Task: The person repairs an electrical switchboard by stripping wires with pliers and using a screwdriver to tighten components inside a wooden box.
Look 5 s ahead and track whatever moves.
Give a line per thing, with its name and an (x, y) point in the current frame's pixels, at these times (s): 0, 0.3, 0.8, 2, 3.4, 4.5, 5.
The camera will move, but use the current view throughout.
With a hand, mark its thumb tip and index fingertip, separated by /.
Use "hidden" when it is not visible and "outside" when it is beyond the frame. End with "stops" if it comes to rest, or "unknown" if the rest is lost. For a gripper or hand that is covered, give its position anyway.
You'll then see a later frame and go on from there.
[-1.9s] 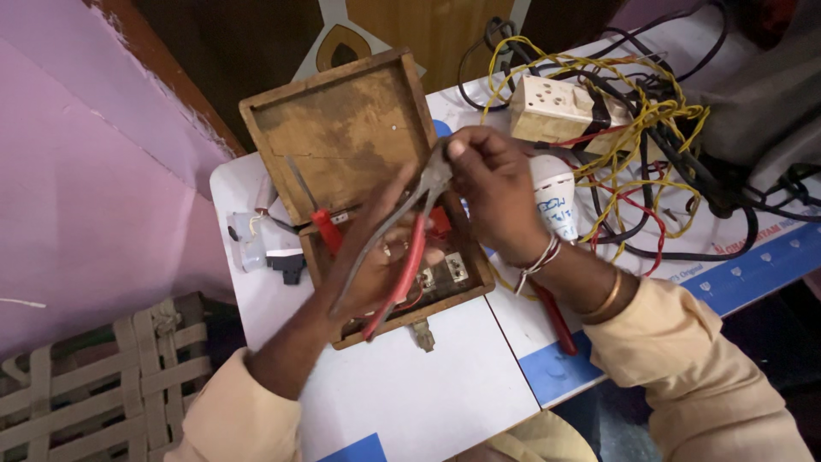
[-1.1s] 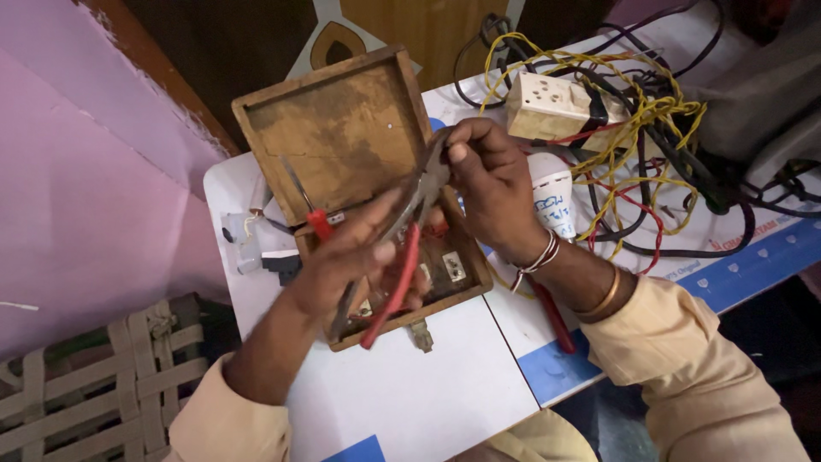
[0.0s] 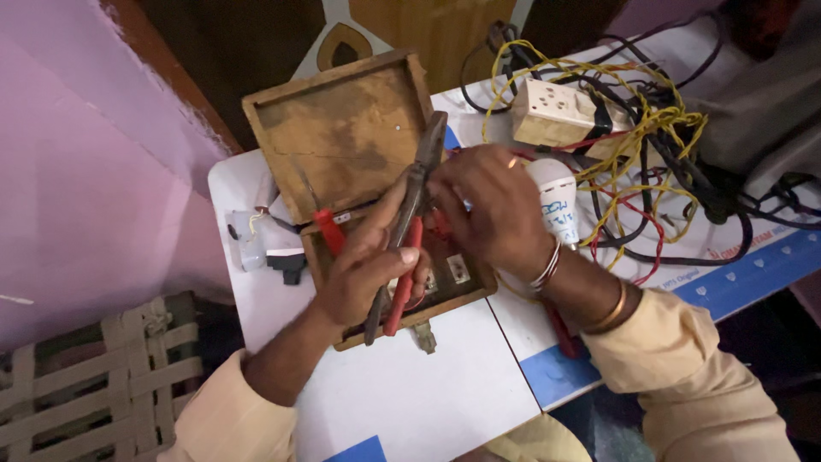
left hand: (413, 259)/(417, 170) (410, 250)/(417, 171) (412, 256)/(414, 175) (414, 267)/(413, 174) (409, 263)/(413, 174) (400, 245)/(397, 169) (423, 259)/(386, 167)
right hand: (435, 188)/(441, 177) (435, 190)/(437, 176) (445, 173)/(446, 164) (450, 170)/(445, 173) (446, 163)/(450, 154) (429, 192)/(430, 174) (428, 204)/(420, 195)

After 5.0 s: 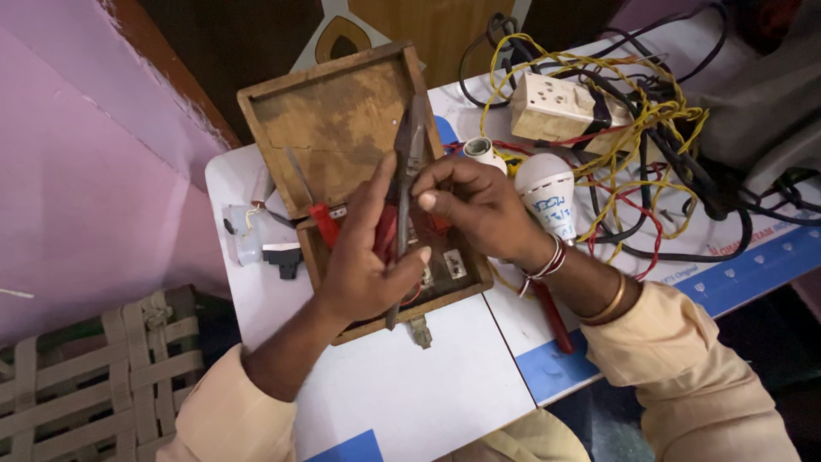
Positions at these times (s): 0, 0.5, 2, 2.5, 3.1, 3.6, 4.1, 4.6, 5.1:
pliers with one red handle: (403, 199) (422, 160) (408, 152) (399, 149) (400, 150) (400, 148) (384, 141) (381, 138) (338, 125)
left hand: (420, 254)/(383, 162) (431, 245)/(394, 162) (414, 240)/(382, 163) (411, 242)/(376, 161) (413, 247)/(375, 163) (417, 243)/(374, 162) (402, 232)/(358, 151) (404, 229)/(354, 152) (362, 221)/(309, 135)
right hand: (426, 199)/(418, 190) (440, 172)/(433, 164) (425, 228)/(405, 201) (426, 234)/(412, 213) (418, 239)/(399, 227) (418, 244)/(398, 226) (444, 183)/(429, 194) (444, 189)/(427, 201) (440, 164)/(435, 152)

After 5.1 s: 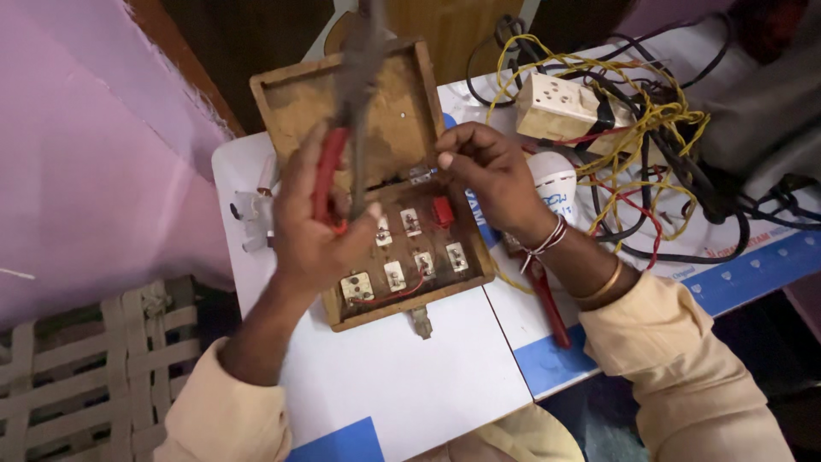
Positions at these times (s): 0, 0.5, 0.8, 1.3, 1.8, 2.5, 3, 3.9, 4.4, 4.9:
pliers with one red handle: (350, 115) (316, 203) (470, 157) (513, 231) (494, 239) (483, 225) stops
left hand: (368, 211)/(321, 123) (337, 291)/(290, 209) (464, 308)/(424, 198) (313, 298)/(296, 235) (322, 301)/(317, 258) (356, 327)/(322, 265) (353, 326)/(322, 273) stops
right hand: (446, 160)/(441, 148) (440, 188)/(429, 193) (469, 147)/(453, 153) (487, 188)/(483, 188) (479, 198)/(474, 189) (373, 289)/(361, 280) (361, 293)/(344, 282) stops

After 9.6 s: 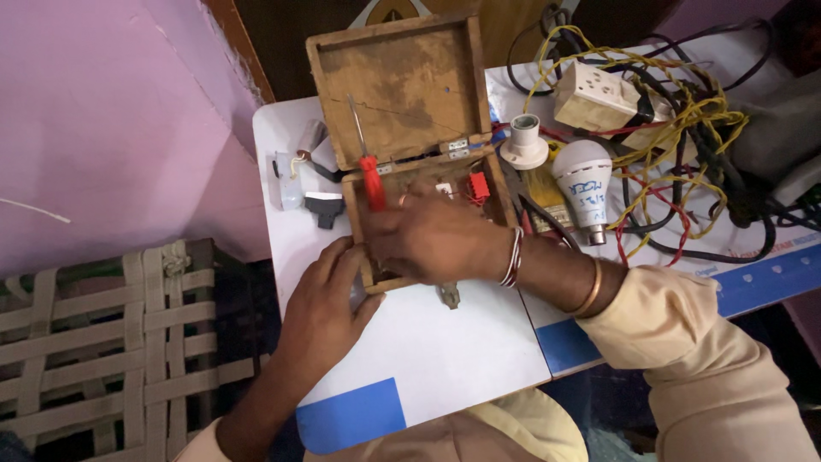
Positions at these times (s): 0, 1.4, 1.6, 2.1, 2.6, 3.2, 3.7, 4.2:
red-handled screwdriver: (367, 163) (367, 163) (367, 163) (367, 163) (367, 163) (366, 128) (436, 171) (408, 215)
left hand: (379, 299)/(360, 248) (378, 298)/(359, 244) (380, 298)/(361, 246) (389, 296)/(365, 239) (366, 150)/(331, 99) (321, 123)/(317, 116) (386, 293)/(373, 237) (385, 299)/(375, 264)
right hand: (394, 266)/(380, 254) (389, 274)/(386, 261) (387, 270)/(382, 253) (442, 180)/(443, 173) (430, 195)/(426, 183) (425, 190)/(418, 141) (449, 174)/(466, 90) (422, 223)/(413, 168)

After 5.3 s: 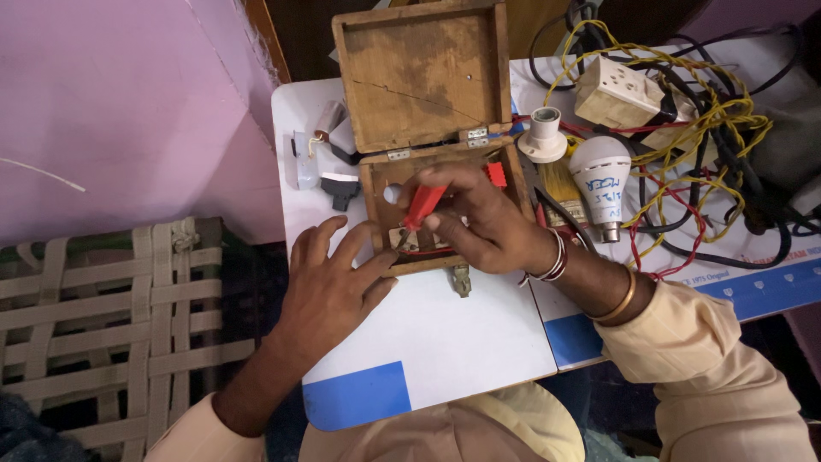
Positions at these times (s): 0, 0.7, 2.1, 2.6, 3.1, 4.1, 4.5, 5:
red-handled screwdriver: (418, 212) (409, 227) (398, 222) (395, 221) (394, 222) (450, 203) (449, 206) (444, 208)
left hand: (393, 287)/(390, 254) (391, 287)/(390, 255) (390, 287)/(390, 258) (390, 289)/(392, 255) (390, 289)/(392, 256) (408, 286)/(396, 243) (406, 285)/(394, 249) (408, 283)/(404, 241)
right hand: (434, 219)/(425, 176) (418, 240)/(401, 208) (396, 250)/(384, 195) (386, 250)/(377, 198) (382, 245)/(378, 193) (461, 214)/(463, 155) (460, 214)/(462, 158) (454, 222)/(453, 167)

